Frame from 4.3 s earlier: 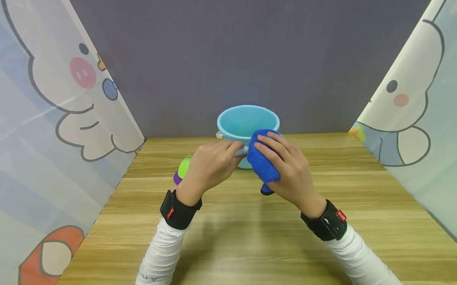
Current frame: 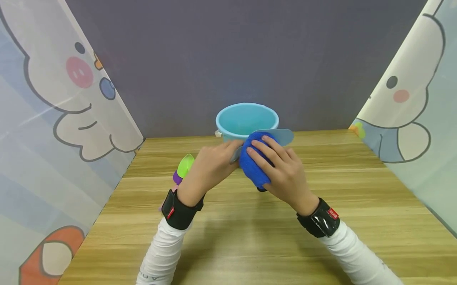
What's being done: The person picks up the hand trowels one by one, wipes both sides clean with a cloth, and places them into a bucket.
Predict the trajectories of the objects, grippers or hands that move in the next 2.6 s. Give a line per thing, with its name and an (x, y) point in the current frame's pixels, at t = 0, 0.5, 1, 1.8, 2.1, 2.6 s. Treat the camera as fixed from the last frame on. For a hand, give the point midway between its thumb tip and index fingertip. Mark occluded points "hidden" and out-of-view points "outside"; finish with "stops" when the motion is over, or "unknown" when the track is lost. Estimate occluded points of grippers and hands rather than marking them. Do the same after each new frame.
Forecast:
blue cloth: (258, 159) (258, 158) (259, 157) (263, 155) (264, 154) (266, 152)
right hand: (250, 164) (252, 162) (253, 161) (256, 157) (257, 157) (260, 154)

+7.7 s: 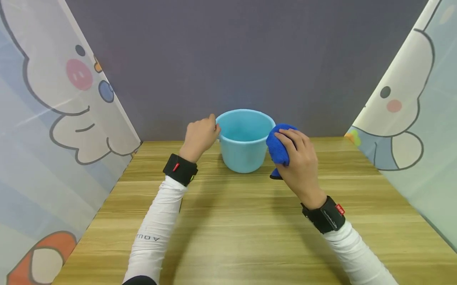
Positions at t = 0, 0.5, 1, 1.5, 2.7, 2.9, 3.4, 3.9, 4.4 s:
blue cloth: (281, 147) (279, 147) (278, 148) (278, 149) (277, 149) (277, 149) (276, 149) (275, 150) (269, 156)
green trowel with yellow handle: (179, 177) (179, 177) (182, 180) (183, 182) (176, 172) (176, 168) (178, 149) (216, 138) (242, 144)
left hand: (212, 127) (179, 176) (179, 196) (179, 197) (168, 184) (166, 181) (169, 159) (206, 149) (235, 153)

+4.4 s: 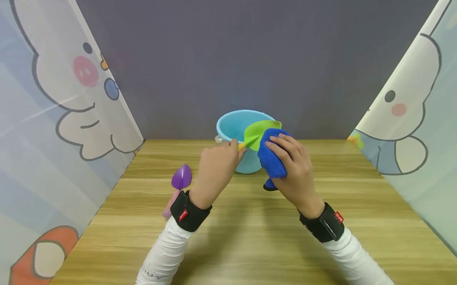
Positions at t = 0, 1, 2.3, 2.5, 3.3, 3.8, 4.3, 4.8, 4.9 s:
blue cloth: (273, 156) (262, 165) (262, 163) (262, 163) (263, 163) (263, 163) (269, 158) stops
green trowel with yellow handle: (248, 142) (267, 149) (266, 148) (266, 148) (266, 148) (264, 147) (256, 149) stops
left hand: (239, 153) (245, 161) (244, 160) (244, 160) (243, 161) stops
right hand: (268, 154) (255, 165) (257, 163) (257, 162) (257, 162) (256, 162) (263, 158) (266, 155) (268, 154)

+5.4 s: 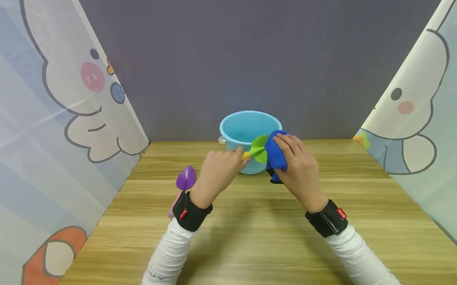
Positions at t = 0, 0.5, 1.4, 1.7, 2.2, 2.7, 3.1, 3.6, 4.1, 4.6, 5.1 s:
blue cloth: (277, 154) (282, 151) (296, 146) (299, 144) (282, 155) (260, 167) (261, 169) (261, 167) (263, 166) (264, 166) hidden
green trowel with yellow handle: (254, 152) (254, 153) (253, 151) (253, 151) (252, 151) (268, 152) (266, 153) (266, 152) (266, 152) (265, 152) (261, 152)
right hand: (275, 150) (280, 147) (297, 137) (298, 135) (276, 151) (257, 167) (256, 167) (257, 167) stops

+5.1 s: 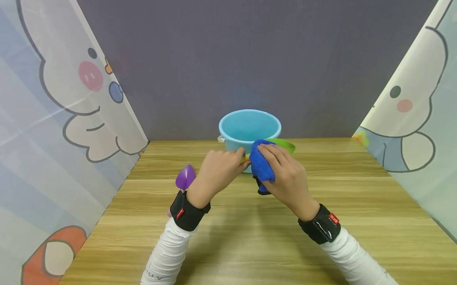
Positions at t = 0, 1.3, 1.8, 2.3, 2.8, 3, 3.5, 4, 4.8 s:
blue cloth: hidden (272, 158) (275, 155) (279, 153) (284, 151) (283, 151) (289, 149) (296, 145) (294, 149)
green trowel with yellow handle: (260, 151) (253, 152) (251, 151) (250, 150) (249, 150) (249, 150) (246, 147) (246, 144) (245, 142)
left hand: (243, 165) (239, 162) (238, 161) (235, 160) (236, 160) (236, 160) (233, 157) (233, 150) (235, 149)

